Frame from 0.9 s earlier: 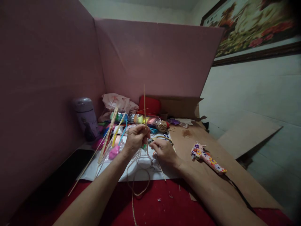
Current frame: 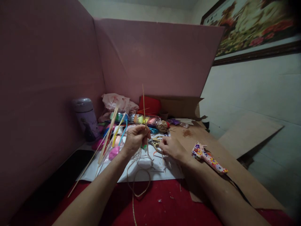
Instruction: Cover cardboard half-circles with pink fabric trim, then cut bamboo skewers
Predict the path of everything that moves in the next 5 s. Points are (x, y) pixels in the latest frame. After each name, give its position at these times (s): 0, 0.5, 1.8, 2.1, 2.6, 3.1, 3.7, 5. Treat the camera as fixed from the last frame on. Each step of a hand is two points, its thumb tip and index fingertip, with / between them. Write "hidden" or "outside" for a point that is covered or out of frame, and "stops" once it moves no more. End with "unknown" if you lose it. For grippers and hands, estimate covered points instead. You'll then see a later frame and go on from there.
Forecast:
gold-handled scissors: (157, 143) (157, 143) (160, 141) (166, 125) (172, 127) (168, 130) (167, 131) (163, 135)
long bamboo skewer: (144, 117) (145, 117) (151, 116) (147, 114) (151, 115) (146, 118) (146, 117) (152, 118)
bamboo skewer offcut: (163, 157) (169, 145) (177, 162) (177, 162) (177, 162) (177, 162) hidden hidden
left hand: (152, 128)/(150, 134) (152, 129)/(151, 133) (154, 128)/(154, 131) (153, 124)/(151, 127) (155, 126)/(153, 131) (153, 127)/(150, 129) (152, 124)/(148, 130) (150, 128)/(143, 134)
right hand: (161, 144)/(162, 148) (165, 133)/(163, 137) (169, 144)/(161, 135) (170, 134)/(169, 126) (168, 127)/(167, 128) (162, 134)/(162, 129) (160, 138)/(161, 131) (159, 143)/(157, 137)

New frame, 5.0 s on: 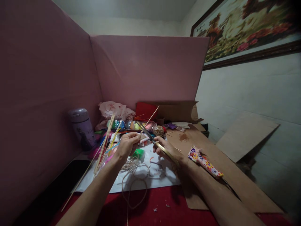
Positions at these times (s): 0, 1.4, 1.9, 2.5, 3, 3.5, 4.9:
right hand: (154, 150)/(152, 144) (151, 152)/(150, 148) (150, 152)/(148, 145) (150, 153)/(151, 147) (149, 155)/(148, 144) (149, 153)/(149, 145) (163, 149)/(160, 143)

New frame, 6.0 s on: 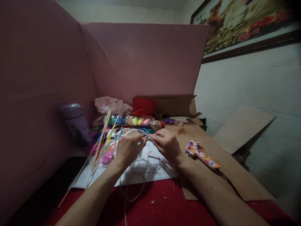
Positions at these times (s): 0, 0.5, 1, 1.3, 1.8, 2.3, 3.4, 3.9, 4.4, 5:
long bamboo skewer: (150, 136) (149, 140) (157, 135) (160, 139) (171, 154) hidden hidden hidden hidden hidden
short bamboo stick: hidden hidden hidden (127, 131) (139, 142) (146, 140) (141, 140) (146, 144) (148, 142) (150, 140)
left hand: (146, 139)/(142, 142) (144, 142)/(142, 143) (145, 137)/(139, 144) (129, 120)/(139, 130) (136, 127)/(136, 129) (149, 137)/(150, 141) (144, 134)/(145, 139) (147, 136)/(148, 141) (110, 136)/(111, 136) (111, 120)/(111, 121)
right hand: (151, 139)/(149, 137) (151, 143)/(152, 146) (156, 135)/(153, 138) (153, 140)/(155, 141) (168, 132)/(166, 133) (145, 147)/(145, 149) (152, 151)/(147, 152) (146, 144)/(146, 151) (146, 143)/(148, 148) (150, 138)/(150, 144)

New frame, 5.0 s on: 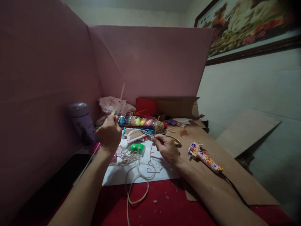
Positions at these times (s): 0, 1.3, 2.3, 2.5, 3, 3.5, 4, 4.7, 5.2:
gold-handled scissors: (169, 139) (169, 139) (169, 139) (169, 139) (169, 139) (169, 139) (169, 139) (162, 141) (164, 139)
long bamboo skewer: (115, 114) (147, 117) (144, 118) (144, 118) (146, 116) (145, 117) (143, 119) (142, 118) (138, 117)
short bamboo stick: (153, 140) (150, 141) (147, 143) (148, 143) (147, 140) (146, 140) (146, 141) (145, 139) (130, 128)
left hand: (116, 119)/(116, 120) (149, 138)/(149, 141) (150, 136)/(147, 139) (150, 134)/(148, 138) (151, 128)/(151, 133) (151, 127)/(150, 132) (149, 127)/(147, 133) (148, 125)/(145, 131) (138, 126)/(134, 132)
right hand: (154, 138)/(154, 144) (148, 144)/(148, 148) (149, 147)/(147, 150) (150, 148)/(148, 151) (150, 148)/(150, 151) (149, 147)/(149, 151) (150, 149)/(148, 153) (166, 142)/(163, 138) (166, 142)/(164, 138)

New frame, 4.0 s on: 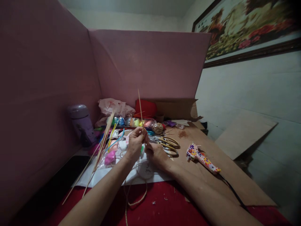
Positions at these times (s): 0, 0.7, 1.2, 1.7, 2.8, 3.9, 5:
gold-handled scissors: (166, 143) (161, 142) (162, 141) (155, 137) (151, 142) stops
long bamboo skewer: (142, 121) (141, 120) (136, 119) (131, 120) (143, 129) stops
short bamboo stick: (144, 143) (143, 141) (129, 130) (126, 133) hidden hidden hidden
left hand: (147, 129)/(145, 135) (147, 127)/(144, 133) (137, 128)/(133, 134) (132, 126)/(129, 133) (141, 135)/(137, 140) (142, 133)/(137, 140) (141, 133)/(137, 138)
right hand: (149, 151)/(147, 155) (165, 144)/(161, 140) (164, 144)/(163, 139) (154, 146)/(156, 138) (150, 150)/(151, 146) (148, 150)/(147, 145) (147, 151)/(147, 143)

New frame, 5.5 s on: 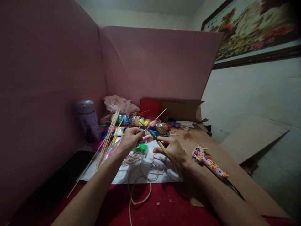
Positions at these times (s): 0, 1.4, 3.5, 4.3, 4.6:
gold-handled scissors: (158, 141) (153, 141) (154, 147) stops
long bamboo skewer: (149, 126) (144, 127) (156, 124) (153, 134) (165, 130)
left hand: (146, 132)/(143, 138) (141, 130)/(139, 137) (148, 132)/(147, 136) (148, 135)/(145, 141) (151, 132)/(143, 140)
right hand: (153, 149)/(156, 149) (149, 151)/(153, 143) (152, 224)/(147, 210) (156, 136)/(156, 139) (163, 132)/(161, 135)

